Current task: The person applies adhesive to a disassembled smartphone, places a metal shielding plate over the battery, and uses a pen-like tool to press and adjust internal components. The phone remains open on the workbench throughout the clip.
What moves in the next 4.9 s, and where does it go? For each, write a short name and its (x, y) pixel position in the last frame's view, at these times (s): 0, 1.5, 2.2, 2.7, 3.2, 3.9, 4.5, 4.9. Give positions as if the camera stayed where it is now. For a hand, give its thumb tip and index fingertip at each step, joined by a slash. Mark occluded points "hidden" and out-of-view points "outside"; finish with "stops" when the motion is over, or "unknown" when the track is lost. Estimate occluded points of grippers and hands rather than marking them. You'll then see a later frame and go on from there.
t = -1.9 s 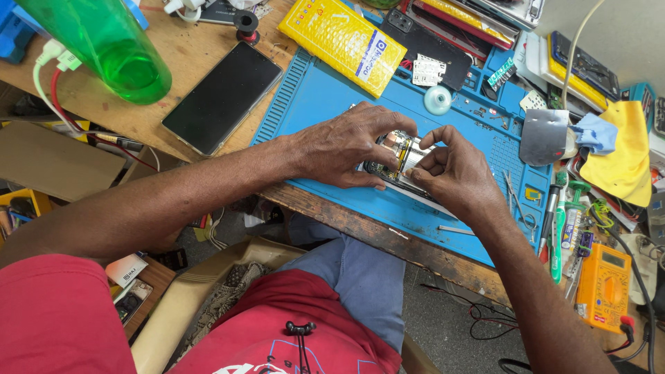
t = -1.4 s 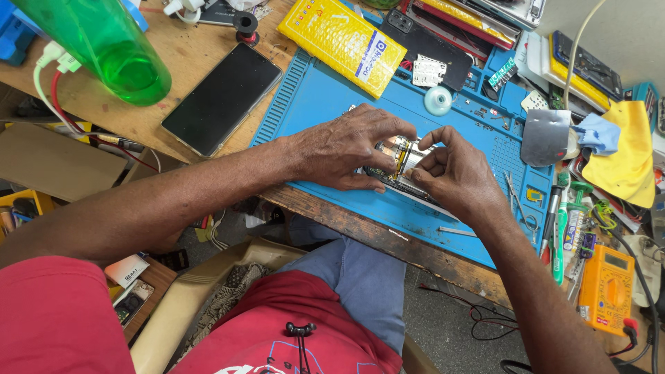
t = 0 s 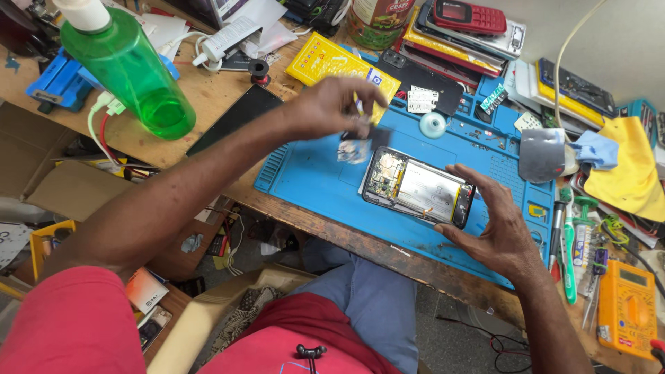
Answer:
disassembled smartphone: (418, 188) (416, 186) (406, 186) (403, 181) (401, 180) (408, 181) stops
black metal shielding plate: (361, 143) (392, 175) (387, 179) (389, 176) stops
left hand: (369, 133)/(390, 105) (382, 143)/(395, 113) (366, 202)/(383, 160) (376, 188)/(381, 180) (368, 198)/(376, 180) (363, 203)/(390, 145) (362, 194)/(396, 151) (370, 194)/(394, 145)
right hand: (438, 232)/(458, 167) (435, 231)/(454, 165) (416, 202)/(418, 178) (411, 188)/(407, 176) (408, 195)/(401, 179) (414, 210)/(426, 157) (425, 224)/(431, 163) (435, 215)/(433, 156)

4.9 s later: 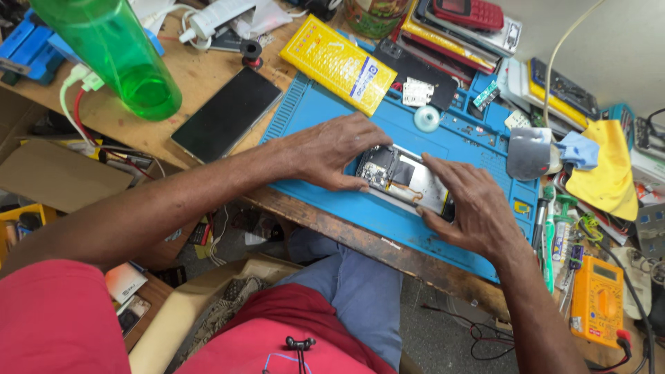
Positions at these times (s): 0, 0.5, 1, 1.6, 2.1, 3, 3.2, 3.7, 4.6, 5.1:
disassembled smartphone: (405, 180) (410, 177) (415, 170) (413, 170) (433, 169) (444, 146) (439, 142) (437, 143) (448, 128) (447, 142)
black metal shielding plate: (382, 167) (390, 162) (399, 144) (400, 145) (437, 129) (470, 113) (463, 106) (459, 110) (471, 120) (470, 133)
left hand: (363, 190)/(388, 142) (352, 133)/(356, 104) (368, 151)/(380, 119) (375, 144)/(386, 119) (414, 119)/(429, 98) (454, 78)/(465, 100) (445, 75)/(455, 92) (439, 81)/(454, 95) (448, 104)/(465, 96) (450, 117)/(461, 114)
right hand: (425, 213)/(427, 154) (429, 216)/(432, 148) (411, 210)/(446, 154) (401, 211)/(450, 161) (480, 106)/(467, 103) (504, 108)/(496, 100) (488, 115)/(480, 110) (481, 120)/(477, 115) (495, 134)/(504, 123) (500, 136)/(503, 128)

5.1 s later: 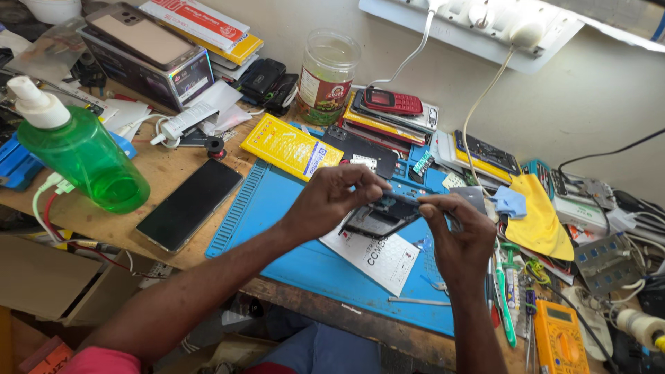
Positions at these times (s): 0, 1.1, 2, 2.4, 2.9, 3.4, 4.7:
disassembled smartphone: (382, 214) (385, 205) (371, 218) (378, 237) (379, 241) (378, 242) (381, 223)
black metal shielding plate: (393, 207) (389, 172) hidden hidden hidden hidden hidden
left hand: (379, 194)/(388, 190) (372, 207)/(376, 189) (373, 217)/(347, 172) (358, 226)/(363, 211) (366, 228)/(367, 220) (353, 224)/(360, 216) (382, 206)/(385, 194)
right hand: (422, 205)/(423, 198) (391, 231)/(412, 192) (372, 248)/(384, 217) (398, 245)/(397, 227) (386, 234)/(388, 226) (413, 248)/(415, 239) (407, 226)/(413, 200)

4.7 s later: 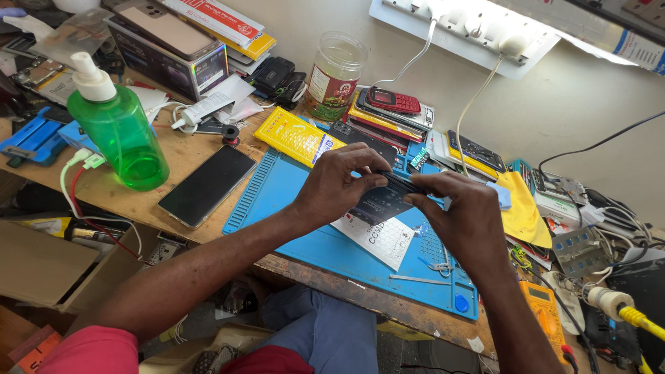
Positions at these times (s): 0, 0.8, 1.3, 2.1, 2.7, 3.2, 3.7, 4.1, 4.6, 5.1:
disassembled smartphone: (384, 197) (386, 199) (383, 209) (373, 218) (386, 224) (391, 227) (394, 225) (417, 205) (403, 213) (384, 216)
left hand: (385, 182)/(388, 172) (395, 186)/(397, 174) (358, 190)/(357, 173) (365, 206)/(368, 201) (379, 215)/(382, 209) (388, 216)/(395, 215) (389, 216)/(396, 214) (405, 198)/(415, 178) (405, 194)/(412, 186) (364, 200)/(364, 183)
right hand: (407, 200)/(414, 177) (412, 197)/(413, 184) (394, 207)/(399, 193) (379, 219)/(383, 206) (403, 229)/(408, 214) (406, 230)/(413, 216) (414, 234)/(419, 222) (438, 217)/(446, 200) (423, 208)/(427, 190) (404, 219)/(408, 207)

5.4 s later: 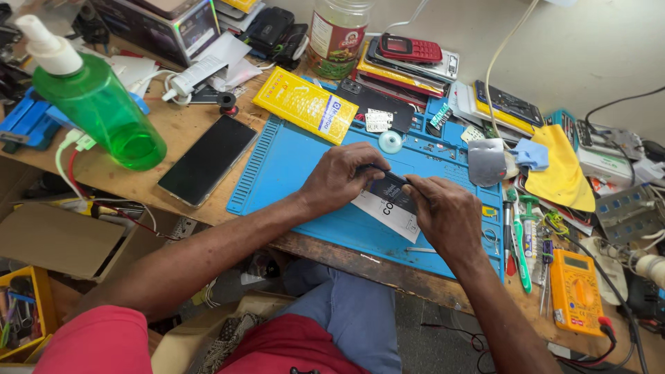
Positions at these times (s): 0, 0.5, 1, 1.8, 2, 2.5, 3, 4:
disassembled smartphone: (390, 190) (403, 192) (405, 191) (388, 198) (382, 193) (388, 191) (397, 192) (401, 151)
black metal shielding plate: hidden hidden hidden (374, 186) (373, 184) (362, 164) (370, 172) (377, 139)
left hand: (380, 174)/(383, 167) (377, 176)/(380, 169) (375, 174)/(379, 168) (359, 205)/(376, 168) (360, 219)/(372, 173) (370, 231)/(378, 183) (388, 248)/(402, 198) (334, 201)/(356, 136)
right hand: (406, 190)/(408, 179) (420, 202)/(424, 186) (432, 205)/(435, 192) (401, 231)/(409, 197) (379, 242)/(397, 192) (409, 228)/(423, 187) (485, 193)/(489, 177) (500, 200)/(500, 192)

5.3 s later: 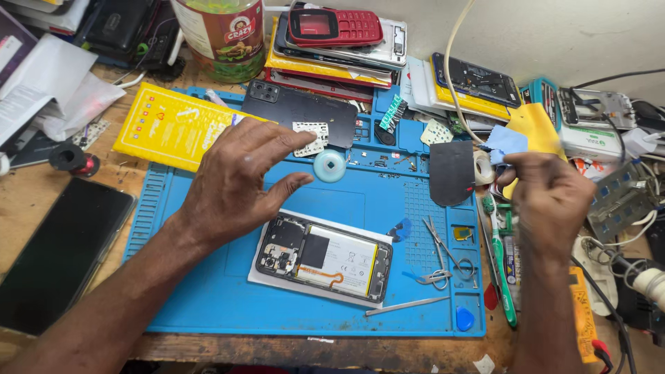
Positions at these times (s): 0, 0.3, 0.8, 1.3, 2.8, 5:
gray pen-like screwdriver: (511, 166) (482, 172) (482, 178) (509, 184) (441, 190) hidden
left hand: (309, 180)/(312, 137) (312, 191)/(316, 150) (355, 216)/(373, 169) (375, 204)/(388, 170) (316, 189)/(328, 148) (508, 360)/(527, 307)
right hand: (531, 155)/(518, 160) (519, 158)/(471, 162) (452, 167)/(454, 163) (467, 167)/(471, 165) (411, 185)/(411, 180) (570, 123)/(585, 115)

